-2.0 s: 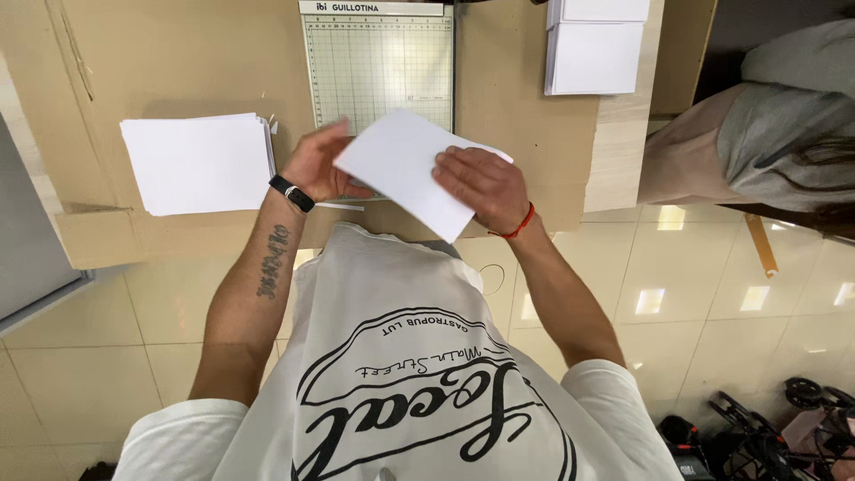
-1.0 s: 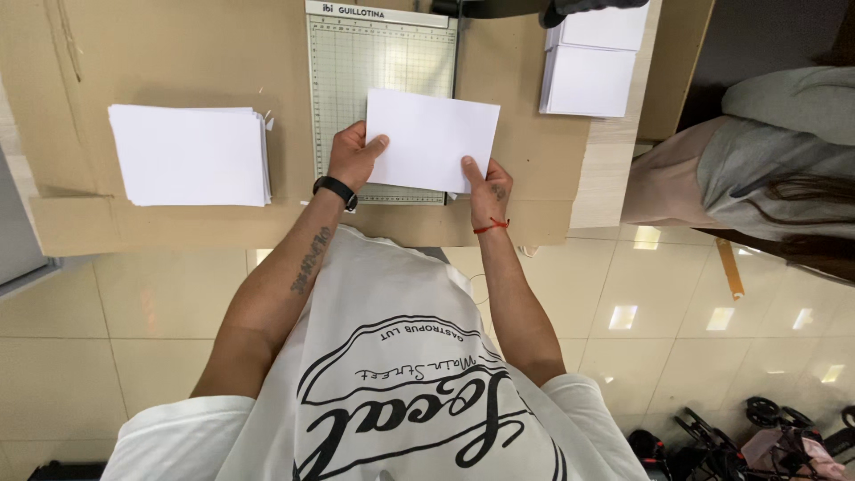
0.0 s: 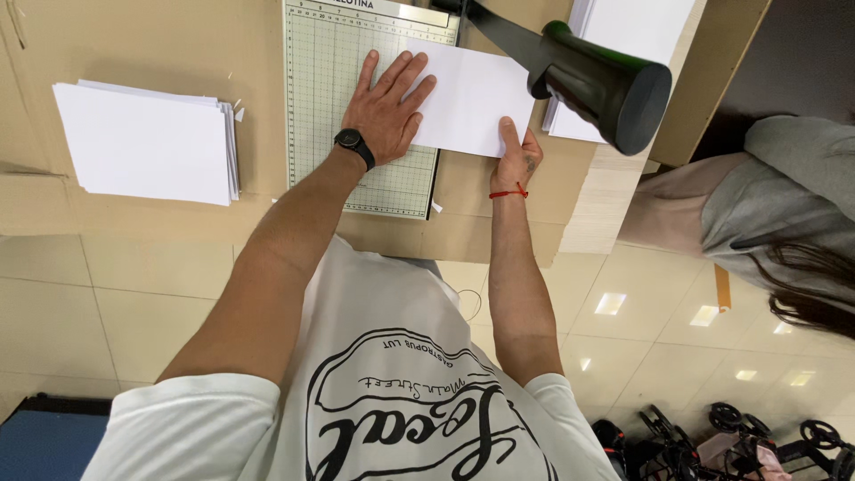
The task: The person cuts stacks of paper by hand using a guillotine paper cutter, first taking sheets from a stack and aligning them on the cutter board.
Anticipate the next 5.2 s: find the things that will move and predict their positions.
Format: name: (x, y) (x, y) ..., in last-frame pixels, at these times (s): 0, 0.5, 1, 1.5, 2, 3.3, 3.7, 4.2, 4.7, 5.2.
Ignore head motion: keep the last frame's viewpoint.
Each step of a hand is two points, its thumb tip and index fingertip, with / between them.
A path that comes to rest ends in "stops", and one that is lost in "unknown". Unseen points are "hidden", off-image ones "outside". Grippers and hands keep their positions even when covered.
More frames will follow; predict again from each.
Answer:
white paper sheets: (464, 99) (462, 98) (460, 99) (457, 101) (453, 105) (453, 103) (453, 104) (453, 103) (446, 104) (443, 101)
right hand: (505, 116)/(504, 131) (504, 118)/(505, 135) (504, 118)/(504, 134) (496, 118)/(492, 128) (489, 122)/(491, 122) (494, 123)/(518, 152) (494, 124)/(518, 151) (493, 122)/(507, 146) (488, 110)/(505, 116) (514, 138)/(572, 70)

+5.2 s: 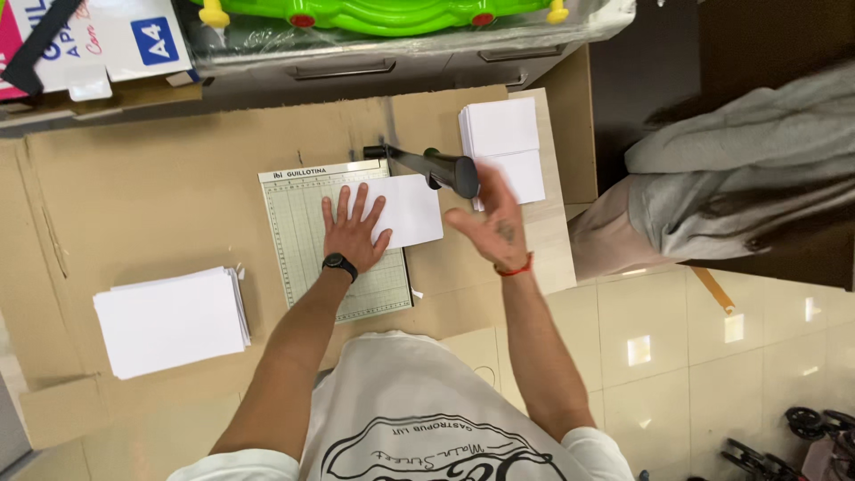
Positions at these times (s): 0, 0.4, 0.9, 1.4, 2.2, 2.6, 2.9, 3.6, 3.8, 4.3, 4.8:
white paper sheets: (393, 214) (387, 216) (391, 210) (394, 213) (412, 211) (402, 210) (416, 208) (470, 300) (477, 322) (391, 275) (377, 269)
black guillotine blade arm: (433, 166) (415, 249) (412, 258) (415, 257) (425, 145) stops
left hand: (391, 229)/(384, 196) (386, 228)/(384, 198) (388, 226)/(390, 197) (392, 235)/(390, 203) (400, 231)/(399, 198) (397, 230)/(393, 197) (416, 220)/(417, 185) (461, 301)/(466, 272) (457, 320)/(467, 284) (361, 280)/(370, 270) (356, 276)/(362, 271)
right hand: (441, 215)/(461, 164) (413, 285)/(423, 263) (411, 334)/(419, 336) (414, 333)/(418, 333) (449, 192)/(426, 188) (401, 234)/(405, 229) (433, 228)/(432, 228) (478, 324)/(475, 327) (489, 334)/(487, 335) (416, 276)/(411, 268) (401, 269)/(400, 264)

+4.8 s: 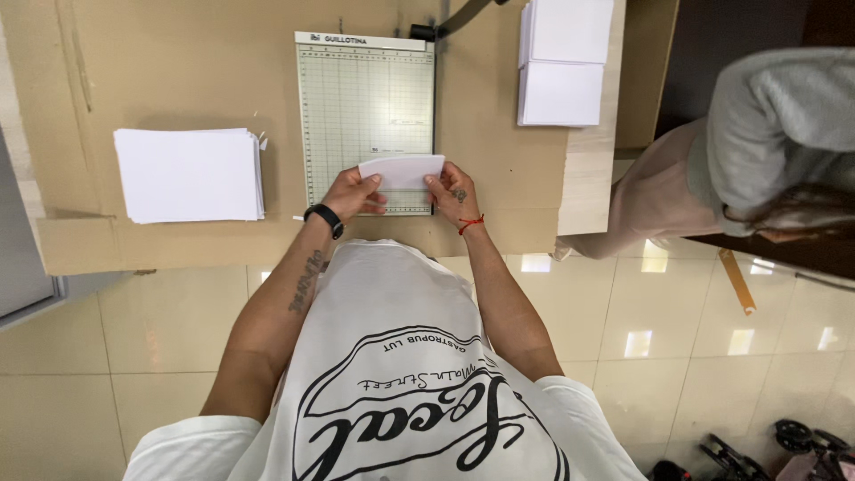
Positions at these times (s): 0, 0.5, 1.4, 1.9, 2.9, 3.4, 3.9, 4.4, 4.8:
white paper sheets: (401, 171) (480, 155) (560, 90) (553, 97) (555, 98) (555, 101) (554, 89) stops
left hand: (378, 175)/(385, 173) (453, 153)/(448, 157) (527, 88)/(518, 94) (535, 106)/(511, 91) (535, 109)/(508, 90) (536, 112)/(508, 93) (480, 161)/(472, 144) (334, 226)/(339, 218) (253, 253)/(260, 247)
right hand: (425, 175)/(425, 170) (506, 162)/(512, 157) (586, 97)/(594, 98) (583, 106)/(591, 97) (582, 97)/(592, 92) (580, 93)/(585, 89) (540, 174)/(548, 166) (340, 215)/(335, 208) (249, 218)/(229, 186)

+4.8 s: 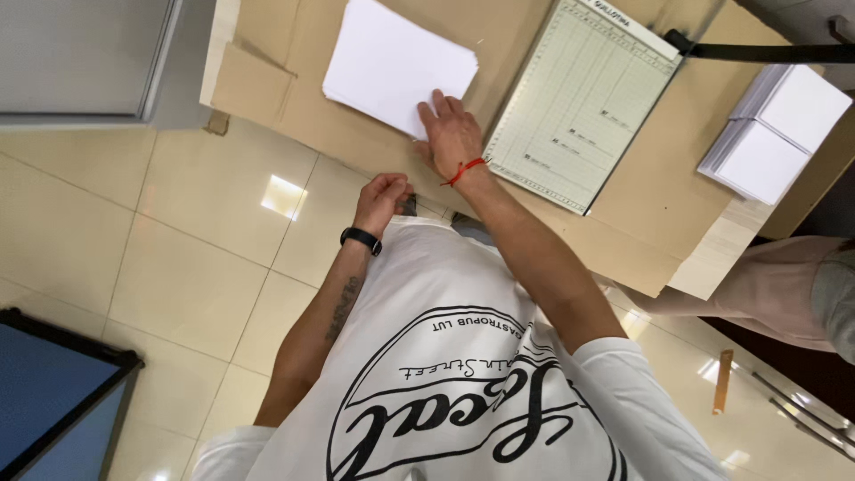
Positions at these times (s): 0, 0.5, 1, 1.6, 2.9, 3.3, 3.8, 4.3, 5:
left hand: (404, 181)/(407, 177) (395, 165)/(402, 163) (359, 129)/(353, 115) (343, 98)/(324, 66) (344, 82)/(352, 86) (345, 85)/(354, 90) (361, 102)/(360, 98) (374, 105)/(380, 114) (369, 111)/(349, 109)
right hand: (420, 146)/(420, 107) (414, 134)/(426, 110) (422, 106)/(429, 119) (409, 109)/(427, 87) (387, 123)/(422, 88) (390, 120)/(423, 99) (390, 115)/(420, 101) (386, 120)/(420, 101) (390, 110)/(421, 100)

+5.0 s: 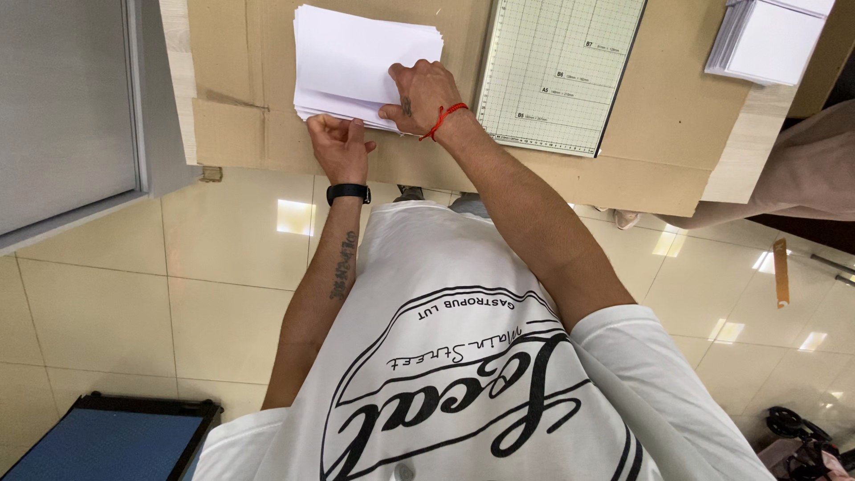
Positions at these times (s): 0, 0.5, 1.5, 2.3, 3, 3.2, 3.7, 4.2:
white paper sheets: (366, 60) (368, 61) (367, 61) (369, 71) (576, 86) (617, 84) (615, 66) (594, 65)
left hand: (356, 120)/(337, 125) (366, 112)/(368, 108) (357, 105)/(349, 94) (355, 107)/(354, 124) (521, 106)/(515, 90) (558, 81)/(576, 70) (575, 64)/(587, 57) (567, 57)/(565, 61)
right hand: (376, 112)/(404, 92) (379, 114)/(406, 90) (385, 109)/(404, 90) (427, 107)/(431, 87) (634, 103)/(634, 97) (673, 90)/(674, 81) (662, 74)/(662, 64) (637, 100)/(637, 96)

